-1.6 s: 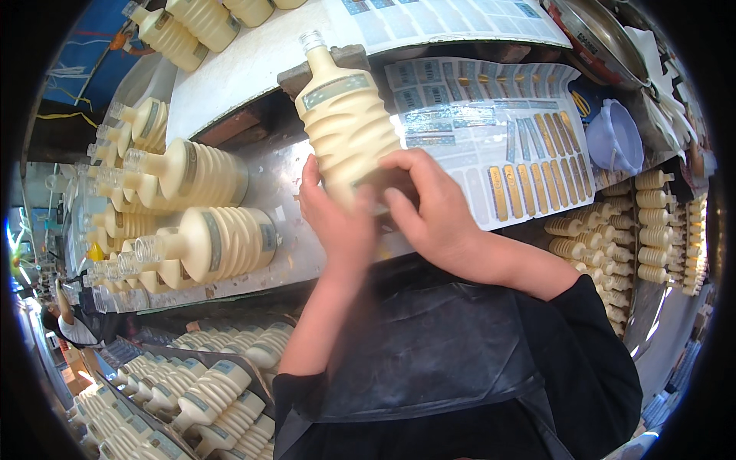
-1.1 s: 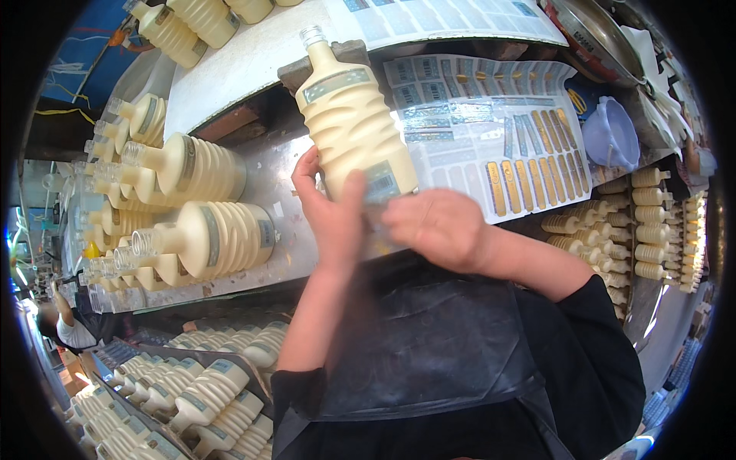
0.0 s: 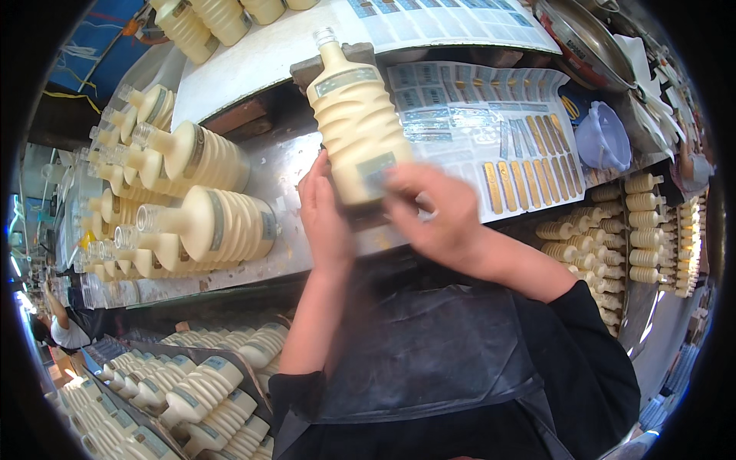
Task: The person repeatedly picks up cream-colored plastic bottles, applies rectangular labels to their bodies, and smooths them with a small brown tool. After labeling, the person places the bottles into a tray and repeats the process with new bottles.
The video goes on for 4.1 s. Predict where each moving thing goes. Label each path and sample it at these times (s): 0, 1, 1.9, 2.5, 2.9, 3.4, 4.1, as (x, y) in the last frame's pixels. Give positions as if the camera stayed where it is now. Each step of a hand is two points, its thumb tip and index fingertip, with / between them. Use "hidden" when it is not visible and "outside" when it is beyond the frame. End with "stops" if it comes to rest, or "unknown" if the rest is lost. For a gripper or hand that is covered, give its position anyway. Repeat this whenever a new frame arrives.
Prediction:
small brown scraper: (397, 198) (381, 169) (432, 220) (441, 223) (435, 222) (437, 222) (381, 191)
left hand: (322, 176)/(324, 152) (339, 166)/(323, 150) (359, 172)/(324, 158) (361, 179)/(326, 160) (345, 171)/(325, 156) (353, 168)/(326, 151) (337, 164)/(326, 149)
right hand: (406, 191)/(396, 177) (396, 167)/(389, 149) (388, 181)/(406, 138) (395, 185)/(403, 137) (388, 181)/(405, 135) (389, 184)/(406, 137) (396, 187)/(384, 164)

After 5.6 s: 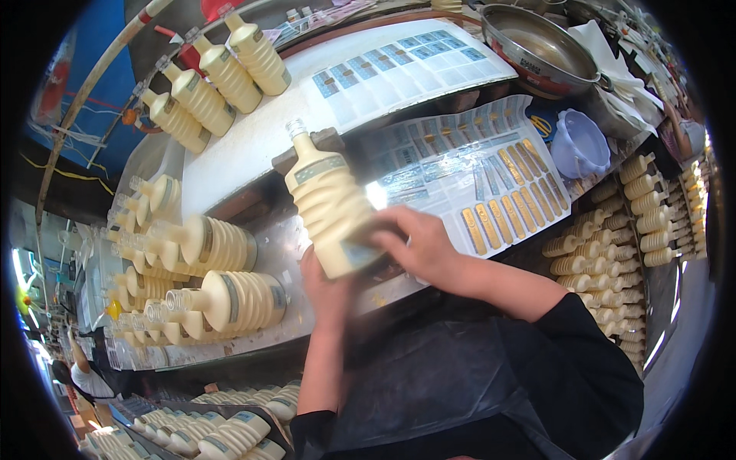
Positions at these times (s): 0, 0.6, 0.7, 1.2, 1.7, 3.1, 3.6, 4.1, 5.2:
small brown scraper: (370, 232) (402, 215) (422, 212) (453, 111) (443, 125) hidden (486, 272) (436, 247) (377, 201)
long gold label: (474, 230) (474, 230) (474, 230) (474, 230) (474, 230) (469, 233) (425, 225) (353, 212) (317, 175)
left hand: (357, 262)/(330, 239) (357, 260)/(321, 236) (359, 262)/(329, 236) (364, 249)/(311, 219) (362, 261)/(307, 225) (361, 251)/(304, 219) (395, 261)/(370, 242) (353, 217)/(347, 208) (299, 187)/(293, 193)
right hand: (380, 243)/(375, 228) (404, 205)/(391, 194) (410, 185)/(399, 191) (441, 78)/(440, 68) (418, 91)/(414, 85) (483, 272)/(479, 253) (463, 240)/(458, 242) (388, 205)/(367, 190) (338, 164)/(349, 169)

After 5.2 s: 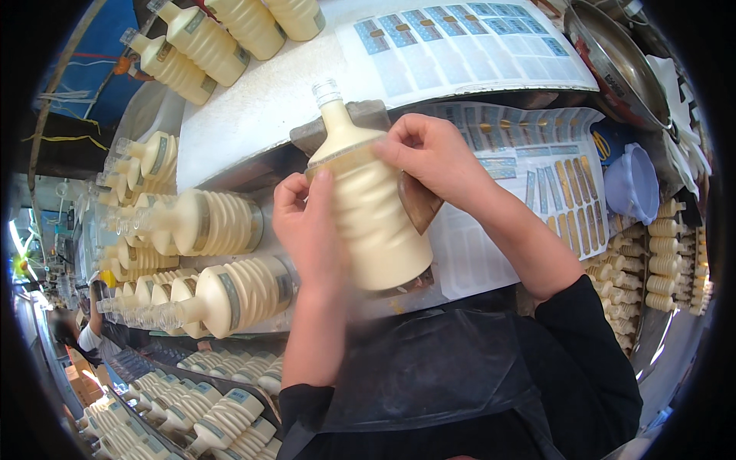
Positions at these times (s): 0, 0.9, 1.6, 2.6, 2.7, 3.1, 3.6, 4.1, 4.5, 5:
small brown scraper: (419, 202) (417, 206) (427, 201) (429, 203) (429, 203) (403, 133) (367, 191) (443, 192) (414, 206) (416, 199)
left hand: (321, 171)/(313, 176) (331, 158)/(324, 147) (342, 158)/(326, 148) (339, 160)/(325, 148) (340, 160)/(325, 148) (341, 161)/(326, 148) (326, 162)/(323, 148) (305, 170)/(324, 147) (320, 162)/(326, 147) (323, 161)/(326, 147)
right hand: (376, 146)/(388, 153) (370, 151)/(381, 138) (378, 144)/(379, 135) (381, 144)/(378, 136) (381, 144)/(379, 136) (407, 126)/(398, 109) (405, 192)/(386, 178) (409, 134)/(398, 129) (360, 155)/(379, 132) (362, 150)/(379, 134)

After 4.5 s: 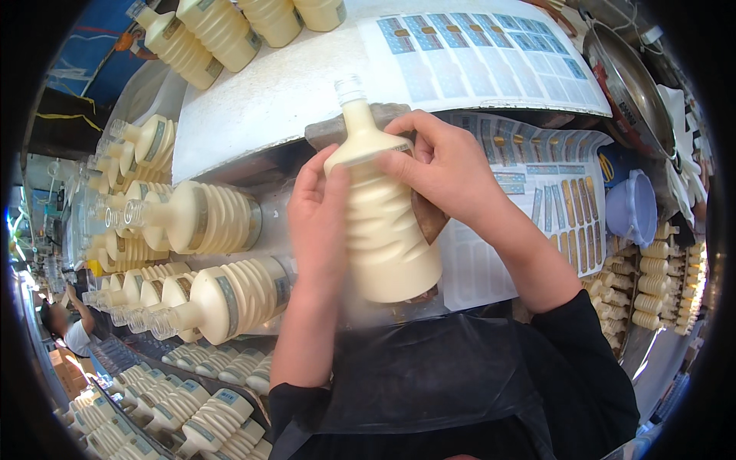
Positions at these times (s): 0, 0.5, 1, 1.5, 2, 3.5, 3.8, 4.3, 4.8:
cream ribbed bottle: (382, 210) (382, 209) (382, 210) (383, 210) (387, 211) (386, 196) (386, 191) (385, 212) (387, 210)
small brown scraper: (429, 217) (432, 211) (431, 212) (431, 213) (439, 211) (334, 200) (366, 180) (415, 153) (418, 122)
long gold label: (368, 167) (370, 168) (369, 168) (371, 167) (379, 167) (387, 165) (387, 167) (370, 169) (376, 167)
left hand: (335, 163)/(340, 146) (338, 162)/(340, 147) (320, 164)/(336, 146) (332, 162)/(344, 147) (318, 163)/(341, 147) (314, 174)/(340, 150) (307, 175)/(336, 153) (333, 172)/(330, 153) (365, 163)/(337, 143)
right hand: (380, 161)/(397, 137) (382, 156)/(398, 139) (385, 152)/(398, 139) (387, 152)/(399, 139) (399, 146)/(400, 139) (367, 238)/(339, 218) (355, 243)/(329, 218) (424, 148)/(431, 120) (422, 117)/(429, 97)

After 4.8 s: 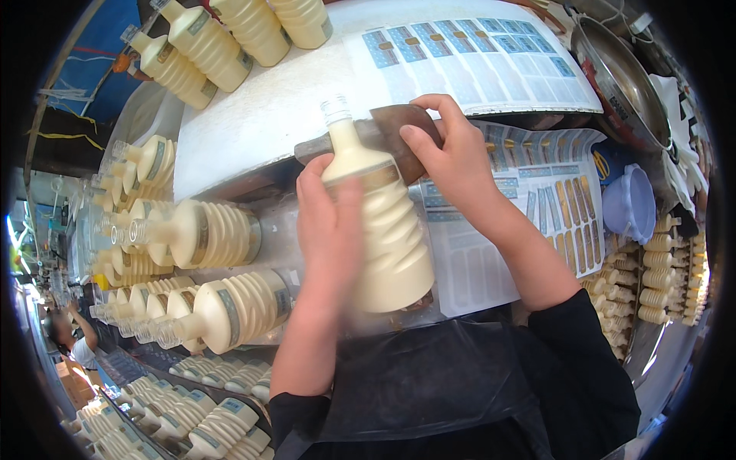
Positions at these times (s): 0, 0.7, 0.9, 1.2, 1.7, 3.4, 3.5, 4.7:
small brown scraper: (403, 135) (431, 219) (429, 221) (426, 224) (408, 169) (378, 167) (384, 163) (431, 218)
left hand: (352, 178)/(327, 159) (359, 173)/(325, 150) (355, 173)/(324, 150) (329, 173)/(323, 160) (309, 179)/(330, 165) (298, 186)/(336, 157) (301, 186)/(336, 157) (324, 177)/(317, 160)
right hand: (405, 129)/(412, 109) (382, 164)/(371, 162) (380, 162)/(368, 163) (384, 163)/(367, 160) (419, 149)/(407, 135) (389, 160)/(385, 142) (395, 153)/(392, 138) (381, 157)/(375, 173)

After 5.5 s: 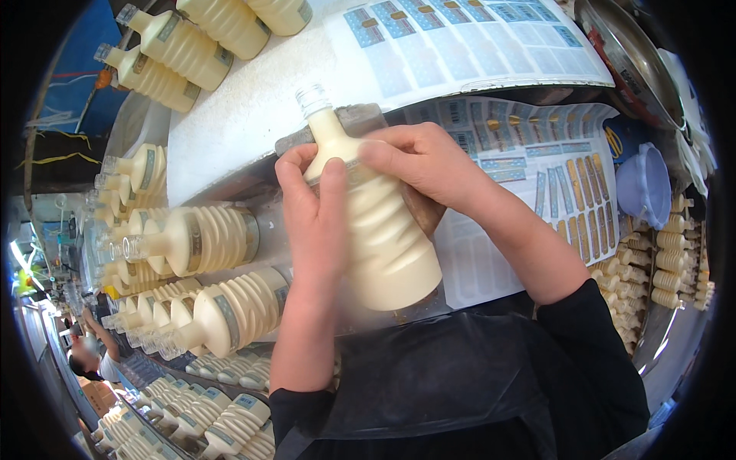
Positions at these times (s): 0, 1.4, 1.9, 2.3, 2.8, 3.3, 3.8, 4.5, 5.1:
small brown scraper: (423, 212) (347, 210) (312, 201) (302, 126) (382, 114) (350, 142) (493, 90) (521, 118) hidden
long gold label: (351, 175) (356, 171) (359, 164) (356, 168) (353, 173) (335, 177) (340, 176) (345, 167) (346, 164)
blue rectangular label with gold emblem: (473, 9) (473, 9) (473, 9) (473, 9) (473, 9) (473, 9) (473, 9) (506, 44) (378, 292)
left hand: (331, 160)/(316, 151) (295, 181)/(323, 152) (269, 193)/(322, 147) (302, 177)/(324, 145) (324, 194)/(302, 161) (368, 221)/(292, 176) (362, 247)/(306, 194) (352, 241)/(301, 199) (395, 310)/(334, 241)
right hand: (362, 151)/(360, 158) (385, 220)/(372, 214) (346, 244)/(317, 230) (318, 140)/(306, 93) (391, 120)/(388, 80) (372, 160)/(357, 111) (493, 45)/(486, 36) (522, 86)/(514, 63) (442, 291)/(422, 289)

